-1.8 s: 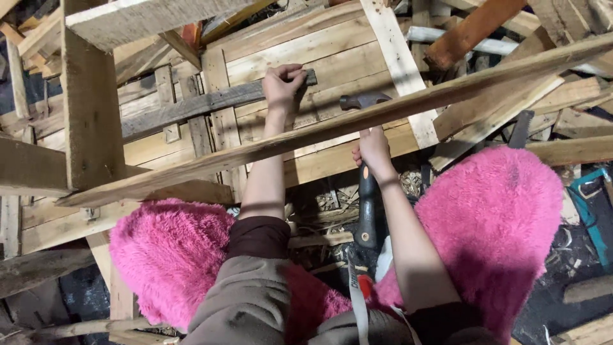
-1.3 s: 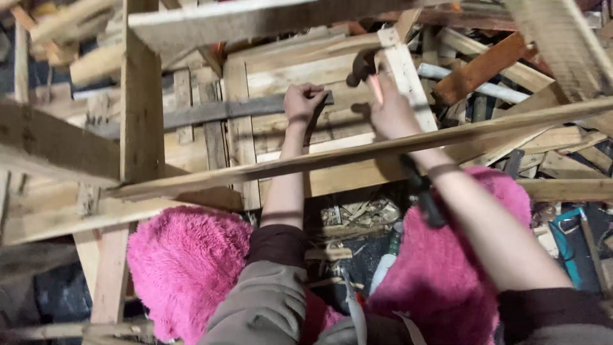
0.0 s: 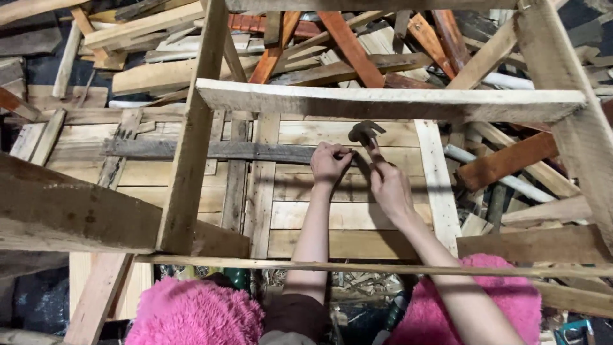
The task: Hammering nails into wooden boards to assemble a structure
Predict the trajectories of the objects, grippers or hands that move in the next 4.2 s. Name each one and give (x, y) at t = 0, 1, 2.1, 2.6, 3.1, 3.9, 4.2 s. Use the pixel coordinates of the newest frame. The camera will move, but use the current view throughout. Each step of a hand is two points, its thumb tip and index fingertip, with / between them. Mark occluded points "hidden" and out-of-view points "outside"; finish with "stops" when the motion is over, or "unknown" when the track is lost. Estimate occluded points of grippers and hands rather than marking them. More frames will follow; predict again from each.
claw hammer with black grip: (381, 168) (397, 167) (374, 171) (380, 165) (372, 169) (386, 161) (383, 167)
left hand: (350, 155)/(347, 149) (351, 148)/(346, 144) (350, 152)/(347, 150) (350, 153)/(348, 152) (349, 155)/(347, 153) (351, 158)/(348, 156) (297, 123)/(289, 121)
right hand: (372, 172)/(367, 167) (388, 158)/(395, 132) (369, 173)/(365, 172) (370, 170)/(367, 170) (369, 175)/(365, 174) (374, 169)/(369, 164) (377, 174)/(374, 168)

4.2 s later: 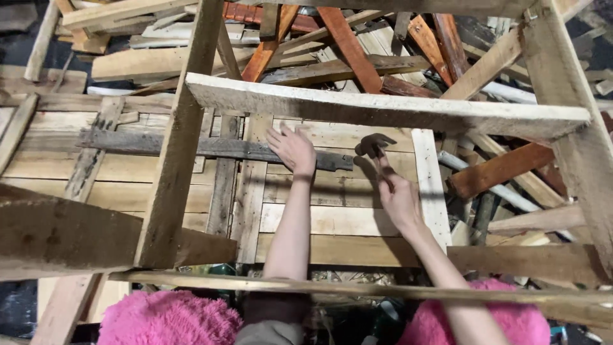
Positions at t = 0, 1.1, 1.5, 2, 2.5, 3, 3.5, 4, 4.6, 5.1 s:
claw hammer with black grip: (386, 176) (374, 171) (368, 170) (377, 167) (369, 169) (366, 171) (370, 171) (380, 164) (384, 163) (374, 175)
left hand: (296, 124)/(287, 120) (310, 127)/(306, 129) stops
right hand: (379, 183)/(376, 176) (370, 179)/(365, 175) (366, 179)/(364, 178) (368, 176)/(364, 170) (369, 179)/(360, 168) (366, 180)/(366, 182) (369, 179)/(365, 178) (373, 171)/(367, 165) (376, 175)/(370, 168) (372, 181)/(367, 175)

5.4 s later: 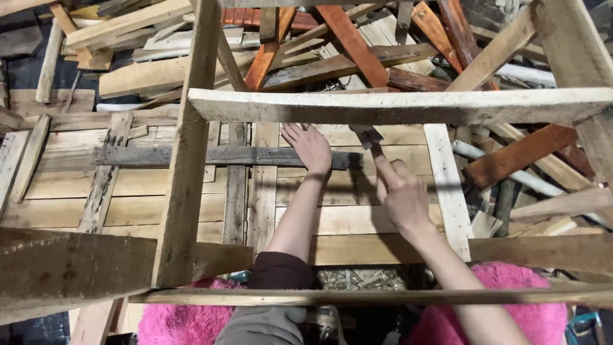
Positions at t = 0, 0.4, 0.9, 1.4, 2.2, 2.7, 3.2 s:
claw hammer with black grip: (381, 165) (375, 185) (397, 166) (422, 192) (390, 189) (389, 221) (409, 264)
left hand: (312, 129)/(303, 127) (313, 129)/(303, 126) (309, 129)/(302, 123) (310, 133)/(305, 127) (340, 139)/(335, 131) (318, 174)/(329, 174) outside
right hand: (378, 175)/(369, 161) (374, 190)/(366, 180) (388, 172)/(383, 163) (384, 148)/(384, 133) (383, 182)/(385, 158) (387, 194)/(390, 203) (407, 344)/(400, 329)

